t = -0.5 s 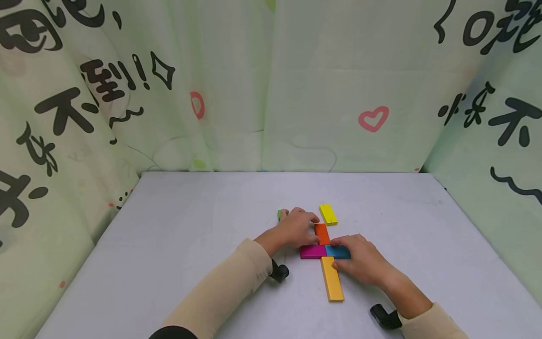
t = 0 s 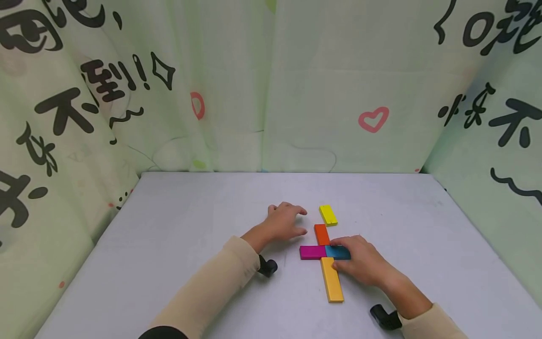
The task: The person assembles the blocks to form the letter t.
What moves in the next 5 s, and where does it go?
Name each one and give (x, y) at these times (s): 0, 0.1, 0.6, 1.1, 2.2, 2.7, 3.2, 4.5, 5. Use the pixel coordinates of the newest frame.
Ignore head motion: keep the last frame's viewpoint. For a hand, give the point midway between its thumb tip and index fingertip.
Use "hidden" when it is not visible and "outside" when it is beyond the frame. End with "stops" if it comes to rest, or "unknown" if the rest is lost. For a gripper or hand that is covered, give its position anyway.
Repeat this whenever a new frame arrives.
green block: (281, 216) (281, 216) (281, 216) (283, 216) (284, 225) (283, 231) (281, 240) (282, 254) (282, 256)
left hand: (313, 222) (310, 221) (296, 215) (292, 215) (290, 222) (290, 228) (289, 238) (287, 250) (291, 254)

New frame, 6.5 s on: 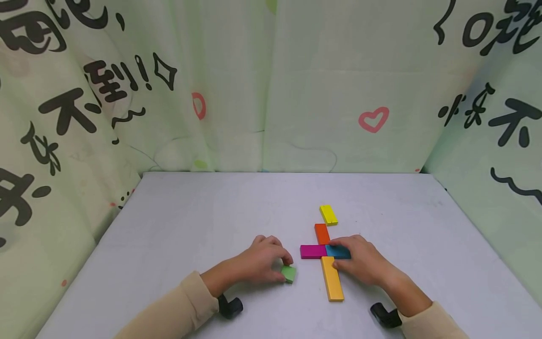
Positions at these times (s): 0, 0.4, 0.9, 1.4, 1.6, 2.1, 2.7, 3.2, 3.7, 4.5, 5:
green block: (288, 274) (296, 286) (307, 299) (323, 311) (329, 317) (339, 319) (344, 316) (345, 314) stops
left hand: (295, 270) (303, 282) (314, 294) (329, 308) (335, 313) (345, 315) (350, 311) stops

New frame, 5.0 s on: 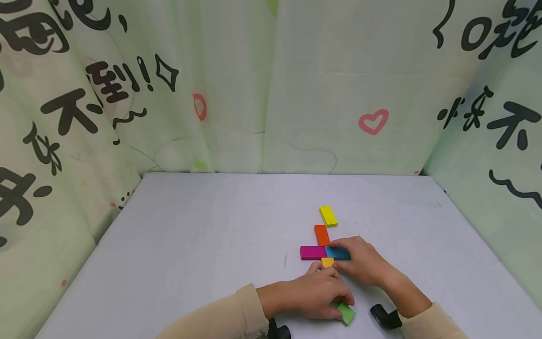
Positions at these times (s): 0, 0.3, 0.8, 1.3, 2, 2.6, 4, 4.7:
left hand: (352, 310) (353, 308) (343, 276) (337, 258) stops
right hand: (336, 254) (337, 253) (346, 249) (356, 242) (348, 221) (336, 216) (341, 214) (342, 215)

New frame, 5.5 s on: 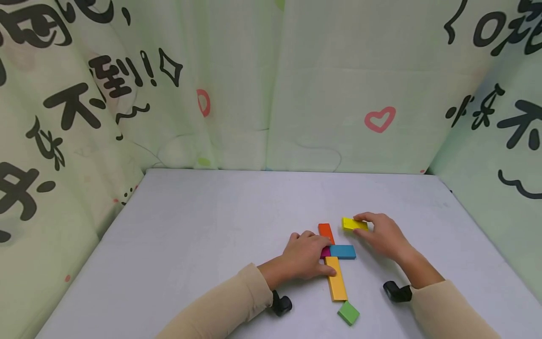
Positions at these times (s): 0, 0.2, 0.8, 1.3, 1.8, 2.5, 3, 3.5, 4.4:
bright yellow block: (355, 225) (358, 232) (361, 251) (366, 270) (371, 284) (376, 301) (377, 313) (375, 320) (375, 317)
right hand: (358, 224) (361, 231) (363, 249) (367, 268) (373, 281) (376, 297) (379, 309) (377, 317) (375, 314)

